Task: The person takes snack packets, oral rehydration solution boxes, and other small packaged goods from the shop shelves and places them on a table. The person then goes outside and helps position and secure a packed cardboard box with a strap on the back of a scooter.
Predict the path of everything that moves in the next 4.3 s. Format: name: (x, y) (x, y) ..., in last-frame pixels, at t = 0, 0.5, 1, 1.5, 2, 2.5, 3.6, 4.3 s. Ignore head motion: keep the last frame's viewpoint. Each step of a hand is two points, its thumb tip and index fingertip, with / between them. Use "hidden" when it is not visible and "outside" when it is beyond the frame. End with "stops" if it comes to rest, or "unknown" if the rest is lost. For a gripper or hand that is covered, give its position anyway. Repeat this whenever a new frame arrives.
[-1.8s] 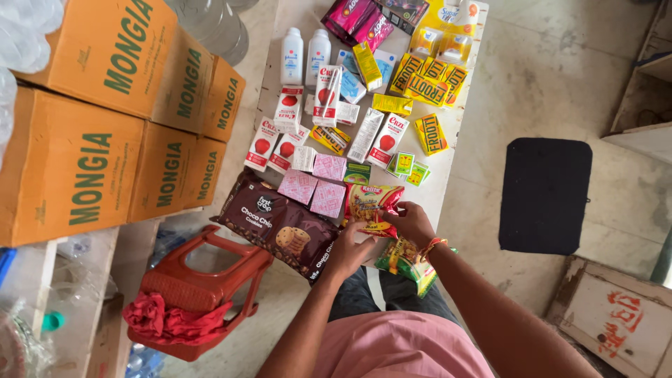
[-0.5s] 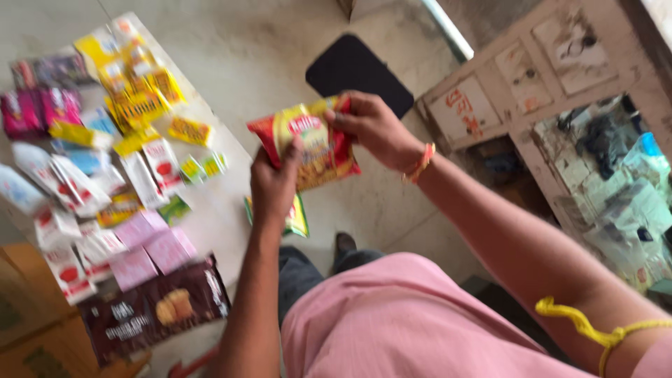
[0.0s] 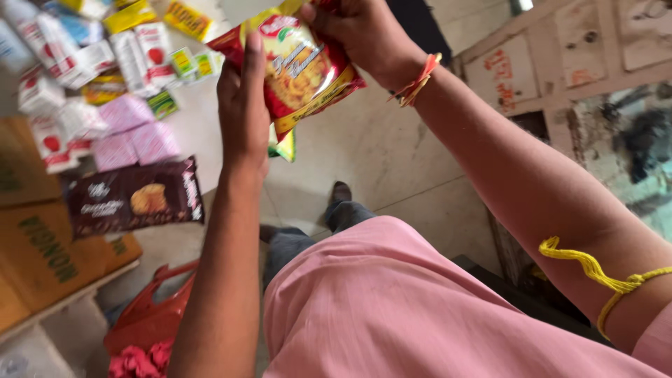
red and yellow snack packet: (294, 63) (186, 104) (112, 187) outside outside outside outside hidden
left hand: (250, 47)/(265, 42) (96, 95)/(146, 74) (11, 177)/(61, 150) outside unknown
right hand: (304, 11)/(302, 27) (184, 112)/(197, 51) (141, 219)/(117, 132) outside outside outside outside unknown

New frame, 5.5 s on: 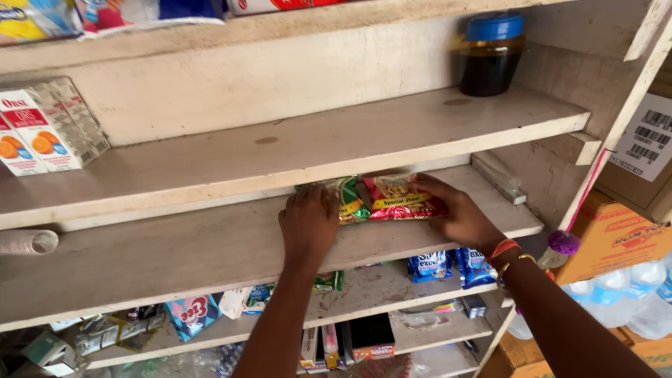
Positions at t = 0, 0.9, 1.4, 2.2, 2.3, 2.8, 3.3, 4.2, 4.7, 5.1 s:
red and yellow snack packet: (399, 197) (389, 199) (381, 200) (392, 193) (392, 193) (392, 193) (392, 193) hidden hidden hidden
green Khatta Meetha snack packet: (341, 201) (323, 204) (328, 201) (325, 200) (327, 200) (327, 200) hidden hidden hidden hidden
left hand: (333, 196)/(321, 189) (295, 193)/(291, 191) (336, 208)/(319, 192) (310, 203)/(295, 199) (311, 205)/(298, 199) (384, 339)/(364, 313) outside outside outside outside
right hand: (433, 221)/(412, 185) (420, 218)/(410, 184) (417, 221)/(405, 179) (413, 225)/(444, 188) (417, 237)/(448, 202) outside outside outside unknown

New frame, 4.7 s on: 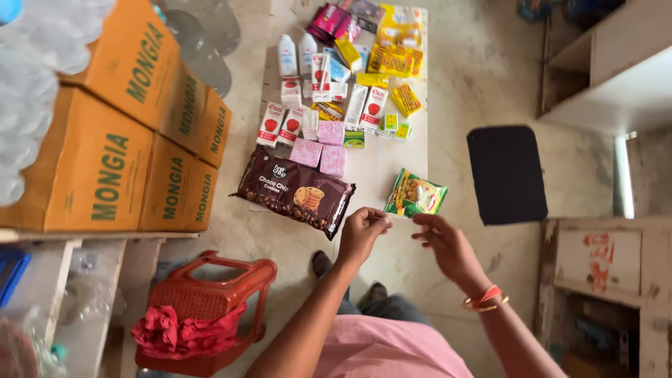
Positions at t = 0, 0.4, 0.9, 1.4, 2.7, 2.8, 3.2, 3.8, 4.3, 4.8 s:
green Khatta Meetha snack packet: (416, 196) (416, 196) (414, 202) (426, 189) (402, 176) (402, 179) (408, 184) (385, 166) (320, 173) (271, 183)
left hand: (386, 219)/(385, 218) (374, 220)/(373, 217) (371, 218)/(372, 219) (372, 207)/(372, 211) (370, 189)/(369, 192) (365, 188)/(367, 190) (382, 191)/(381, 188) (351, 183)/(350, 175) (296, 180)/(301, 174) (268, 229)/(252, 215)
right hand: (425, 234)/(414, 220) (444, 229)/(435, 226) (430, 218)/(424, 222) (437, 196)/(435, 197) (437, 171)/(430, 173) (436, 172)/(429, 174) (441, 168)/(430, 169) (397, 175)/(391, 164) (348, 184)/(343, 161) (307, 177)/(293, 156)

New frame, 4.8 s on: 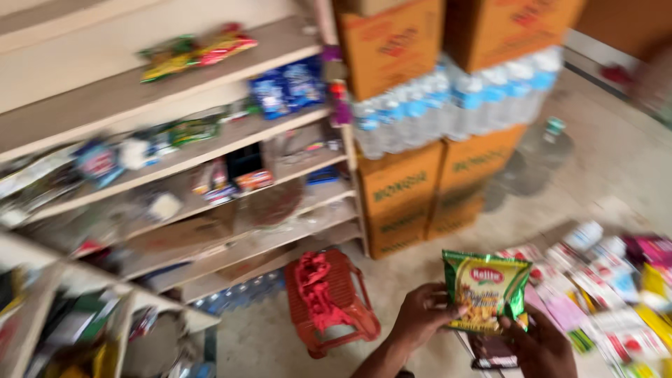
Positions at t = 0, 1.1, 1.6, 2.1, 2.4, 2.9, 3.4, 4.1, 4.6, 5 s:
red and yellow snack packet: (224, 45) (224, 45) (224, 45) (224, 45) (224, 45) (224, 45) (224, 45) (222, 26) (217, 24) (223, 34)
green Khatta Meetha snack packet: (485, 292) (283, 202) (263, 140) (273, 123) (214, 69) (171, 42) (169, 44) (158, 40) stops
green Khatta Meetha snack packet: (168, 59) (168, 59) (168, 59) (194, 55) (174, 55) (155, 58) (168, 63) stops
left hand: (460, 309)/(454, 291) (259, 211)/(271, 209) (181, 119)/(166, 101) (197, 60)/(193, 50) (188, 81)/(148, 42) (179, 86)/(127, 29) (181, 84)/(141, 37) (125, 54)/(122, 62) (137, 81)/(116, 66) (144, 82)/(126, 66)
right hand: (509, 320)/(512, 298) (310, 227)/(294, 192) (284, 161)/(274, 129) (292, 143)/(284, 111) (246, 89)/(222, 51) (197, 57)/(184, 29) (205, 56)/(198, 20) (196, 39)/(187, 30) (208, 43)/(198, 33) (250, 41)/(273, 12)

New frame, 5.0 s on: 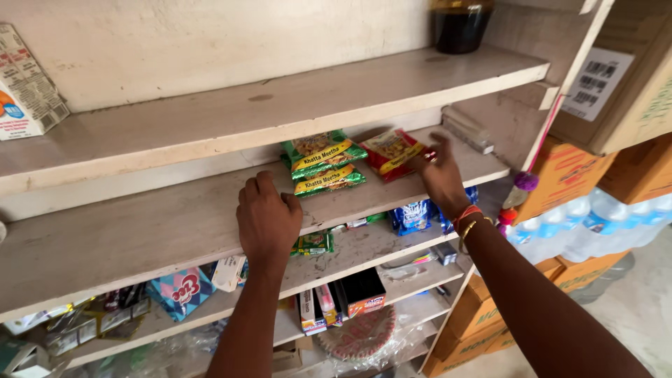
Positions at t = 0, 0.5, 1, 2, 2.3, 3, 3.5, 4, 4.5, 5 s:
left hand: (285, 196)/(269, 177) (293, 201)/(271, 186) outside outside outside outside outside outside outside outside
right hand: (410, 159)/(433, 131) (455, 288)/(472, 261) outside outside outside outside outside outside outside outside

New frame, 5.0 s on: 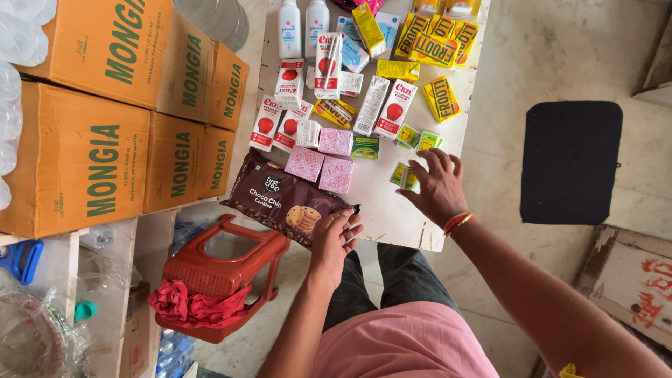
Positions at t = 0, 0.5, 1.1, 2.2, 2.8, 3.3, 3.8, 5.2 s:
left hand: (345, 215)/(353, 213) (364, 205)/(370, 204) outside/(671, 289) outside outside outside outside outside
right hand: (400, 194)/(411, 165) (438, 198)/(472, 171) outside outside outside outside outside outside

